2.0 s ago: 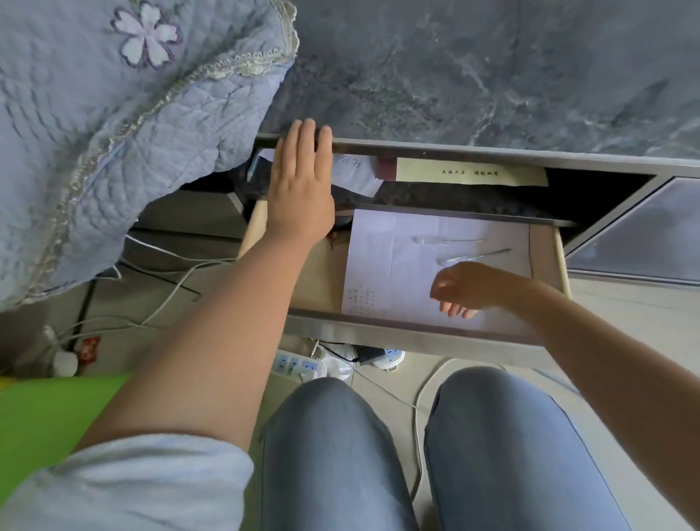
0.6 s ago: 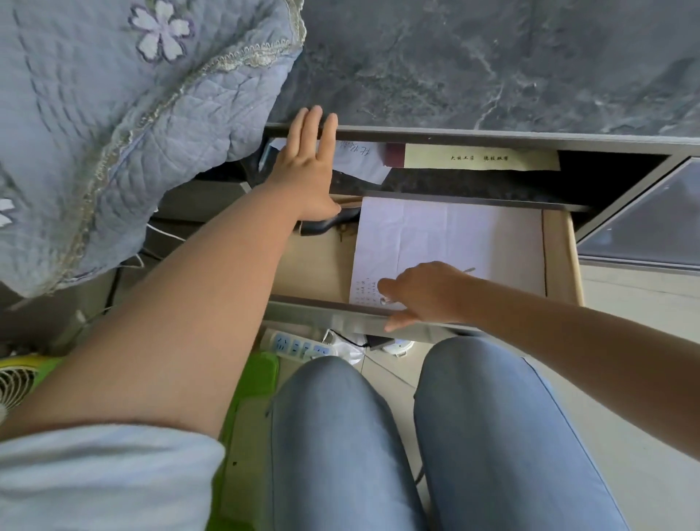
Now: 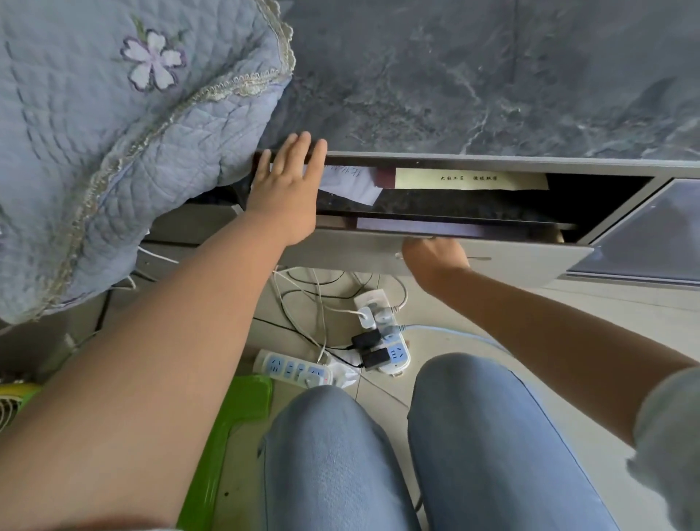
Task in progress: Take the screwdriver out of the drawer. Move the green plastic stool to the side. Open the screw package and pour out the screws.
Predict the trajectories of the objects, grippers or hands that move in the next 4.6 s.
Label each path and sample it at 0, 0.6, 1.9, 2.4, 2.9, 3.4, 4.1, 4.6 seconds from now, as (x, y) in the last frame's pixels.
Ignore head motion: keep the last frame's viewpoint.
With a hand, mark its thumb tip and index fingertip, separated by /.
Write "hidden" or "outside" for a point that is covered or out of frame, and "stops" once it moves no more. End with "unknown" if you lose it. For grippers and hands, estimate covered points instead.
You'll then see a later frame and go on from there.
wooden drawer with grey front: (421, 250) (394, 234) hidden hidden hidden hidden hidden hidden
clear-handled screwdrivers: (437, 256) (446, 233) (109, 504) (106, 445) (117, 529) outside outside hidden
green plastic stool: (230, 422) (230, 422) outside outside outside outside outside outside
left hand: (296, 194)/(316, 129) (326, 193)/(313, 132) outside outside outside outside outside unknown
right hand: (429, 259)/(420, 256) (428, 234)/(421, 232) (136, 488)/(172, 469) (116, 431)/(111, 429) outside/(98, 515) outside/(147, 484) outside unknown

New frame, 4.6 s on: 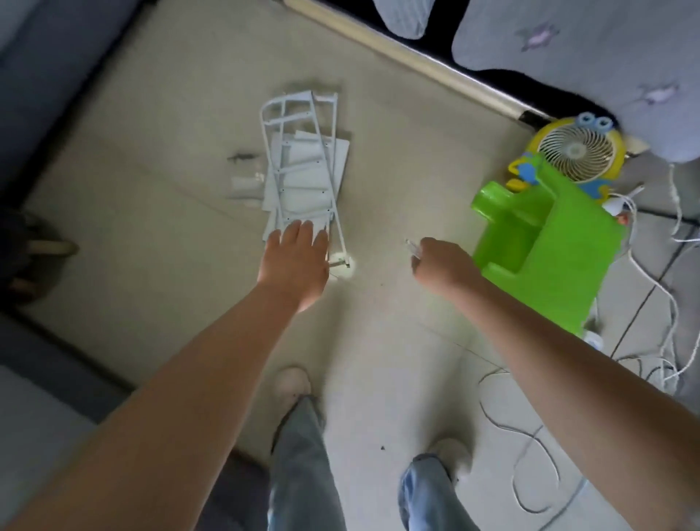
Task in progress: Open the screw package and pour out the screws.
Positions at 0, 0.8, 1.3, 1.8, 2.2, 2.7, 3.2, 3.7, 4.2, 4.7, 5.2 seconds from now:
clear-handled screwdrivers: (416, 250) (281, 162) (211, 47) (278, 123) (262, 161) (237, 227) (251, 265) (260, 281) (257, 275) (253, 270) (253, 270)
white metal ladder-like frame: (304, 175) (304, 175) (304, 175) (304, 175) (304, 175) (304, 175) (304, 175) (302, 201) (303, 201) (310, 189) (314, 172)
left hand: (325, 256)/(322, 220) (218, 125)/(225, 125) (166, 42)/(183, 47) (250, 29)/(260, 38) (293, 59)/(304, 73) (297, 155)/(306, 165) (310, 220)/(328, 223) (325, 208)/(342, 213) (329, 196)/(344, 199) (336, 191)/(343, 198) (332, 176)/(335, 184)
right hand: (414, 251)/(423, 251) (284, 135)/(273, 150) (227, 74)/(207, 73) (281, 134)/(283, 145) (247, 160)/(253, 176) (228, 227)/(229, 235) (250, 267)/(247, 275) (259, 278)/(253, 289) (265, 269)/(269, 284) (297, 250)/(310, 260) (306, 235)/(310, 241)

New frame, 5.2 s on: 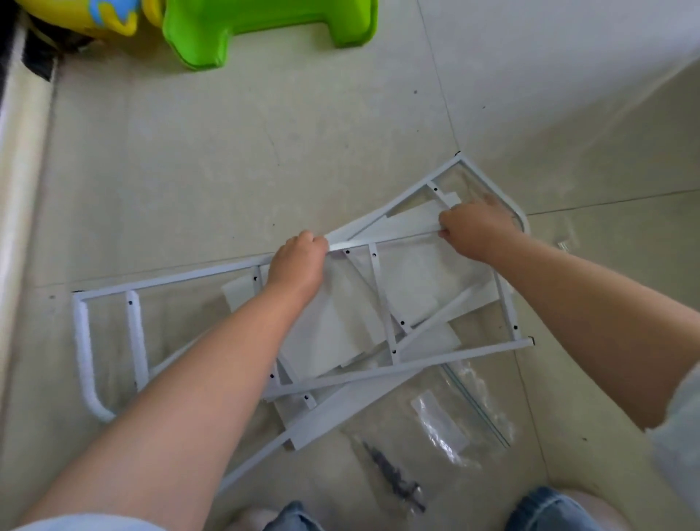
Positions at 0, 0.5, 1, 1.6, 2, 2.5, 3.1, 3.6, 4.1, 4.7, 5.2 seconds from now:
white metal ladder-like frame: (317, 317) (351, 321) (340, 317) (377, 208) (564, 120) (573, 71) (471, 43) stops
white metal ladder-like frame: (350, 307) (334, 304) (322, 327) (425, 215) (606, 158) (586, 100) (540, 77) stops
stack of white shelf boards: (355, 317) (355, 317) (355, 317) (355, 317) (355, 317) (355, 317) (355, 317) (343, 292) (370, 291) (390, 334) (373, 358)
left hand: (308, 252)/(316, 246) (308, 258)/(312, 252) (288, 273)/(299, 262) (376, 103)/(389, 84) (512, 154)/(507, 140) (467, 185)/(460, 174) (405, 218)/(396, 208) (276, 270)/(236, 268) (321, 255)/(288, 206) (359, 305)/(332, 249) (334, 329)/(305, 276)
right hand: (445, 222)/(443, 220) (405, 209)/(387, 191) (400, 215)/(405, 207) (519, 150)/(552, 168) outside (617, 140)/(605, 145) (531, 170)/(518, 166) (395, 245)/(398, 230) (428, 276)/(437, 290) (441, 250)/(467, 227) (411, 286)/(428, 259)

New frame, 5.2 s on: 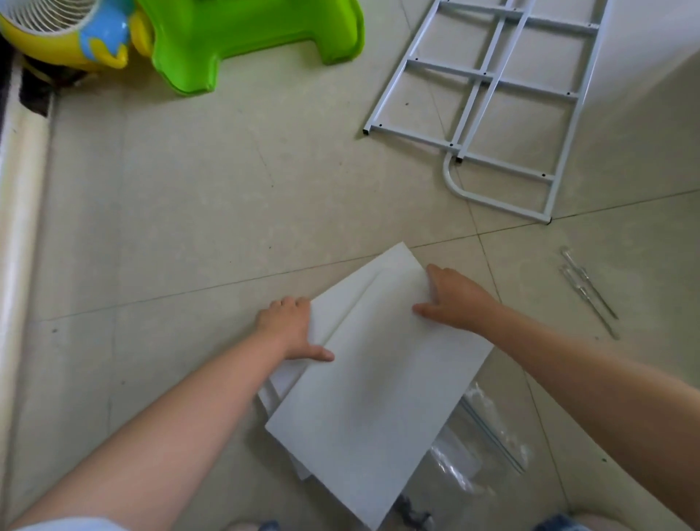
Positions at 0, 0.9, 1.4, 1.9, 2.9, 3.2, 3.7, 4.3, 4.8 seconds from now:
stack of white shelf boards: (377, 378) (344, 428) (340, 428) (351, 444) (387, 203) (381, 203) (384, 212) (541, 156) outside
left hand: (334, 353)/(304, 298) (315, 406)/(303, 368) (324, 396)/(312, 365) (314, 414)/(317, 378) (339, 197)/(303, 163) (305, 130)/(278, 125) (345, 179)/(311, 103) (459, 182)/(482, 111) outside
right hand: (411, 305)/(428, 275) (368, 356)/(367, 350) (387, 335)/(384, 334) (381, 337)/(362, 336) (485, 82)/(450, 101) (458, 67)/(456, 95) (413, 126)/(432, 116) (619, 159)/(672, 102) outside

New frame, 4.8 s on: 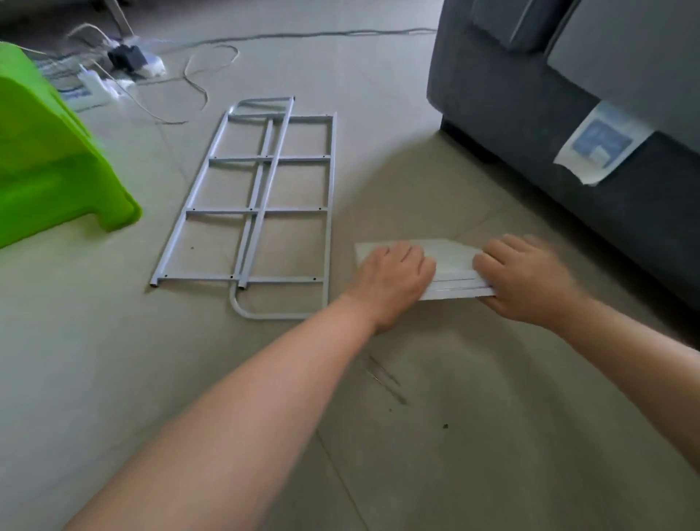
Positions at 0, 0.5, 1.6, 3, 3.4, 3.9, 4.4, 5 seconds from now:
clear-handled screwdrivers: (384, 378) (384, 378) (343, 384) (200, 321) (185, 303) (164, 315) (173, 341) (173, 341)
stack of white shelf boards: (443, 270) (439, 298) (251, 265) stops
clear zip bag of screws: outside outside outside (132, 361) (138, 353) (133, 358) (123, 362) (115, 361)
left hand: (404, 280)/(408, 280) (424, 408)/(423, 371) outside/(297, 516) (56, 338)/(74, 328) (82, 310)/(103, 304) (67, 323)/(84, 315) (57, 342)/(60, 342) (75, 325)/(61, 336)
right hand: (483, 301)/(487, 269) (497, 369)/(501, 347) (355, 386)/(361, 370) (233, 323)/(241, 326) (226, 318)/(240, 317) (211, 331)/(218, 307) (202, 301)/(214, 302) (118, 279)/(123, 308)

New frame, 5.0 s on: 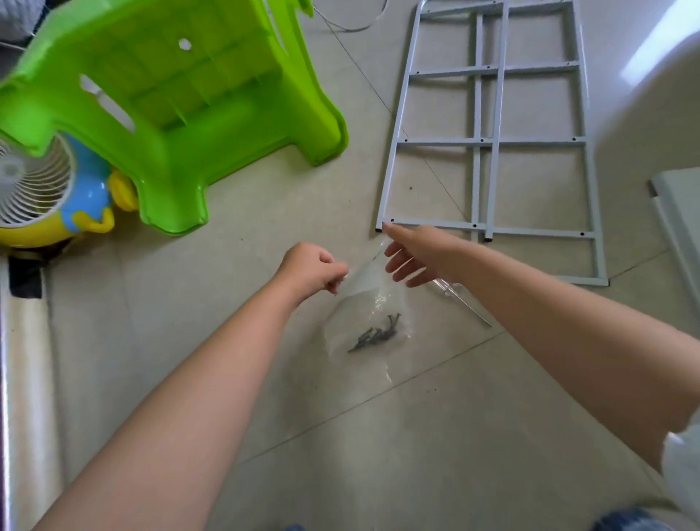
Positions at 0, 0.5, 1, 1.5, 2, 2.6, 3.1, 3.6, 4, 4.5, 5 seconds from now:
clear zip bag of screws: (370, 312) (372, 313) (369, 309) (370, 276) (368, 273) (367, 271) (368, 268) (371, 265) (381, 252) (388, 252) (372, 275)
left hand: (337, 273)/(338, 286) (343, 299)/(320, 295) (340, 289)/(324, 275) (353, 257)/(340, 267) (350, 256)/(353, 263) (345, 242)/(343, 249) (360, 255)/(353, 270) (352, 249)/(347, 262) (353, 265)/(352, 278) (340, 241)/(337, 257) (352, 242)/(353, 251)
right hand: (381, 225)/(386, 258) (375, 261)/(387, 273) (364, 240)/(384, 254) (379, 206)/(399, 224) (370, 218)/(391, 230) (360, 235)/(364, 255) (372, 246)/(379, 264) (374, 255)/(384, 268) (377, 238)/(382, 255) (378, 245)/(386, 254) (376, 250)/(373, 264)

